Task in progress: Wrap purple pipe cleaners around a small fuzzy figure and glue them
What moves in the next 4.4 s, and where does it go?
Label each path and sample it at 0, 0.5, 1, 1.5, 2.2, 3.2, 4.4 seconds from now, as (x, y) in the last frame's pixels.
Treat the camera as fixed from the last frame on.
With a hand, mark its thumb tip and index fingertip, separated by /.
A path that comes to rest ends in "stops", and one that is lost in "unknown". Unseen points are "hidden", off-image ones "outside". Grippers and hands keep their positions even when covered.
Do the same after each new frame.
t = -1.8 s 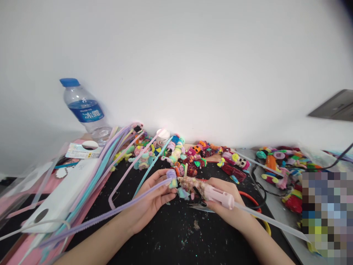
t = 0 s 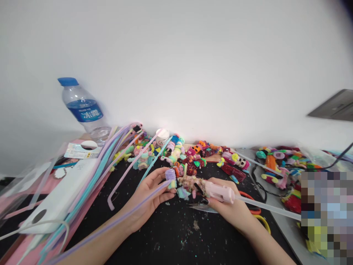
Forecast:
pink hot glue gun: (215, 191) (216, 192) (217, 189) (213, 192) (214, 191) (219, 167) (219, 167)
small fuzzy figure: (171, 179) (172, 180) (172, 180) (174, 181) (171, 180) (176, 185) (180, 198)
purple pipe cleaner: (115, 223) (111, 217) (111, 216) (122, 225) (120, 211) (172, 227) (235, 212)
left hand: (172, 182)/(169, 170) (172, 185)/(170, 171) (172, 184)/(170, 171) (173, 184)/(173, 173) (170, 184)/(170, 170) (176, 188)/(179, 179) (178, 199)/(182, 183)
right hand: (205, 197)/(214, 201) (206, 199)/(211, 201) (207, 196)/(213, 202) (203, 200)/(211, 204) (206, 197)/(212, 203) (200, 191)/(194, 177) (195, 197)/(200, 208)

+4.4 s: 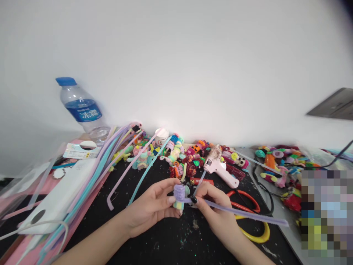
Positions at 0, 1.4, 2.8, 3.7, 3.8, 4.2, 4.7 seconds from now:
purple pipe cleaner: (234, 211) (222, 201) (238, 228) (213, 231) (212, 230) (230, 223) (231, 210)
left hand: (177, 198)/(181, 182) (178, 200)/(183, 185) (180, 193)/(182, 183) (185, 205)/(184, 185) (185, 204)/(184, 186) (184, 200)/(182, 184) (183, 200)/(182, 182)
right hand: (194, 196)/(199, 207) (187, 203)/(192, 209) (189, 197)/(192, 203) (191, 199)/(190, 206) (191, 200)/(189, 207) (188, 197)/(189, 202) (189, 195)/(193, 200)

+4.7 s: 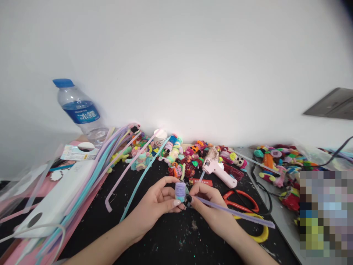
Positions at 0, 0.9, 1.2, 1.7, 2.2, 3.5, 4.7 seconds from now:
pink hot glue gun: (216, 166) (216, 166) (216, 166) (216, 166) (216, 166) (216, 164) (211, 187)
small fuzzy figure: (180, 193) (181, 193) (180, 193) (180, 192) (180, 194) (174, 182) (171, 179)
purple pipe cleaner: (229, 211) (232, 218) (228, 220) (229, 221) (195, 232) (151, 227) (161, 225)
left hand: (182, 201)/(180, 183) (182, 204)/(182, 185) (182, 201)/(180, 185) (182, 200)/(181, 185) (180, 200)/(183, 190) (172, 186)/(171, 173) (170, 185)/(169, 173)
right hand: (188, 196)/(191, 201) (190, 197)/(194, 204) (189, 198)/(192, 206) (189, 198)/(193, 206) (188, 207)/(185, 216) (221, 174)/(220, 161) (201, 194)/(198, 191)

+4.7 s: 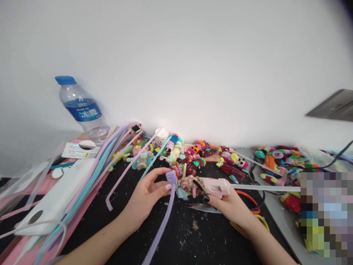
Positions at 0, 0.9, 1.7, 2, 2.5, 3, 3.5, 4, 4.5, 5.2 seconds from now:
pink hot glue gun: (212, 187) (213, 187) (213, 185) (214, 185) (214, 185) (218, 165) stops
small fuzzy figure: (172, 179) (172, 179) (172, 179) (172, 179) (173, 180) (173, 180) (177, 184) (179, 189) (178, 189) (179, 186)
purple pipe cleaner: (162, 225) (161, 225) (156, 224) (152, 224) (141, 223) (134, 223) (170, 227) (215, 230) (209, 230) (231, 212)
left hand: (171, 185)/(170, 173) (171, 183)/(170, 172) (170, 183)/(170, 171) (170, 182)/(169, 171) (171, 183)/(170, 172) (168, 182)/(170, 170) (177, 192)/(177, 176) (181, 200)/(179, 180) (179, 196)/(180, 180) (178, 195)/(176, 172)
right hand: (203, 194)/(199, 191) (204, 192)/(201, 191) (204, 192)/(200, 191) (205, 191)/(202, 193) (205, 191)/(201, 190) (217, 174)/(217, 161) (203, 191)/(200, 172) (193, 199)/(191, 202) (189, 201)/(187, 206) (198, 190)/(198, 200)

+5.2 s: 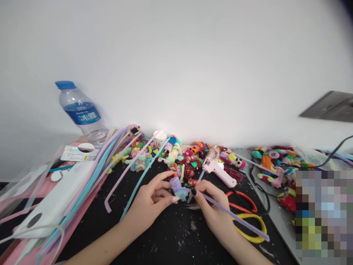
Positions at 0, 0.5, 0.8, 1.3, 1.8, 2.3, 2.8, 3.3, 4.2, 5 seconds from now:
small fuzzy figure: (177, 187) (181, 184) (181, 184) (179, 188) (176, 193) (178, 201) (179, 203) (181, 211) (182, 212) (182, 205)
purple pipe cleaner: (227, 211) (229, 206) (231, 211) (229, 222) (222, 227) (228, 209) (224, 208) (210, 191) (199, 179) (210, 182)
left hand: (176, 196)/(174, 174) (166, 182)/(169, 173) (161, 178)/(166, 172) (167, 184)/(171, 173) (172, 195)/(174, 190) (171, 200)/(180, 201) (176, 209)/(180, 209) (180, 219)/(177, 220) (179, 215)/(181, 215) (181, 208)/(178, 201)
right hand: (195, 190)/(195, 200) (198, 186)/(199, 196) (199, 188)/(200, 199) (197, 195)/(196, 203) (192, 203)/(188, 207) (193, 197)/(195, 206) (190, 200)/(193, 211) (188, 203)/(192, 211) (186, 202)/(191, 208) (188, 199)/(193, 207)

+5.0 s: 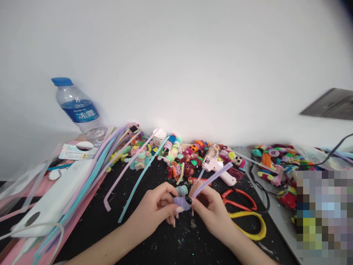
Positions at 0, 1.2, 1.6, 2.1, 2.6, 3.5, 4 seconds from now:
small fuzzy figure: (182, 203) (184, 209) (184, 206) (182, 211) (180, 213) (181, 209) (176, 209)
purple pipe cleaner: (210, 180) (201, 173) (202, 174) (200, 184) (198, 195) (209, 201) (210, 214)
left hand: (181, 206)/(178, 199) (176, 210)/(179, 215) (178, 210)/(180, 207) (183, 206)/(177, 207) (183, 217)/(177, 213) (183, 213)/(175, 211) (180, 214)/(172, 212)
right hand: (188, 197)/(193, 205) (188, 194)/(193, 199) (188, 194)/(192, 197) (187, 202)/(188, 203) (185, 205)/(187, 211) (190, 201)/(190, 211) (188, 206)/(189, 217)

